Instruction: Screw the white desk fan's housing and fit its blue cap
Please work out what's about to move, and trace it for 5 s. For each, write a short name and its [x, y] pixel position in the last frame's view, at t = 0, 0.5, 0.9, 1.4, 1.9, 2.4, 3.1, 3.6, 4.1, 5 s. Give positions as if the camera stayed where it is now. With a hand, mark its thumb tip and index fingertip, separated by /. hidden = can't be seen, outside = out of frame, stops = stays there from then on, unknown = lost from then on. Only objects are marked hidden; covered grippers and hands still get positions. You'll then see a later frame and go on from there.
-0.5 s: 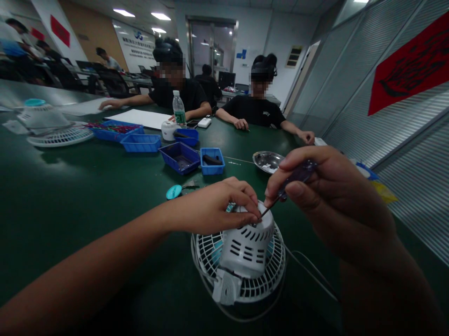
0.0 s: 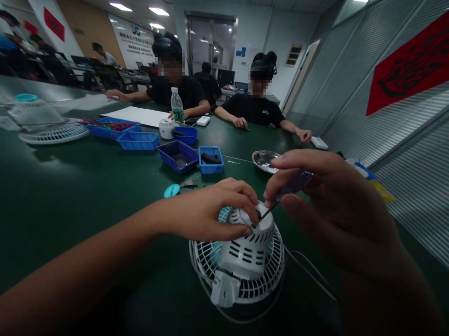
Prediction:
purple-handled screwdriver: [288, 190] [286, 192] [287, 192] [289, 193] [289, 193] [291, 192] [295, 191] [301, 194] [292, 197] [285, 195]
left hand: [247, 234]/[258, 229] [250, 256]/[262, 230] [248, 253]/[254, 235] stops
right hand: [280, 203]/[270, 164] [280, 207]/[273, 169] [280, 202]/[273, 175] [282, 201]/[271, 172] [281, 200]/[269, 168] [276, 203]/[268, 166] [276, 200]/[271, 160] [280, 193]/[284, 170] [276, 204]/[274, 184] [285, 201]/[269, 175]

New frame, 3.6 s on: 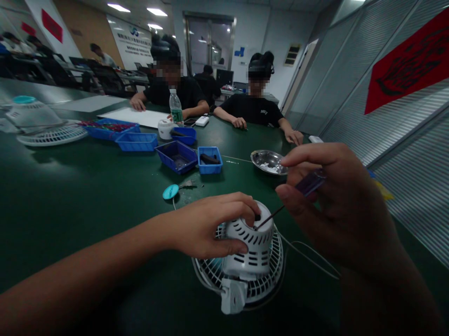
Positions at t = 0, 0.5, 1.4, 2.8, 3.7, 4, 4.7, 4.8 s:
purple-handled screwdriver: [297, 192] [288, 194] [282, 193] [285, 188] [286, 187] [289, 186] [291, 188] [292, 188]
right hand: [277, 192]/[280, 168] [273, 202]/[270, 182] [282, 199]/[265, 173] [272, 197]/[268, 176] [281, 193]/[273, 168] [274, 188]/[271, 174] [279, 189]/[275, 177] [275, 186]/[277, 178]

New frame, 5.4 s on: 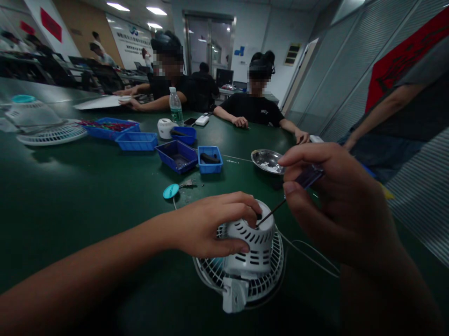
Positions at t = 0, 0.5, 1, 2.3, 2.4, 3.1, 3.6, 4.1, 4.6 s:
purple-handled screwdriver: [296, 188] [294, 187] [288, 186] stops
right hand: [285, 185]/[275, 170] [286, 191]/[276, 171] [282, 190]/[271, 167] [282, 192]/[270, 169] [282, 193]/[271, 168] [281, 190]/[270, 168] [278, 188]/[269, 169] [276, 189]/[268, 168] [271, 189]/[266, 170]

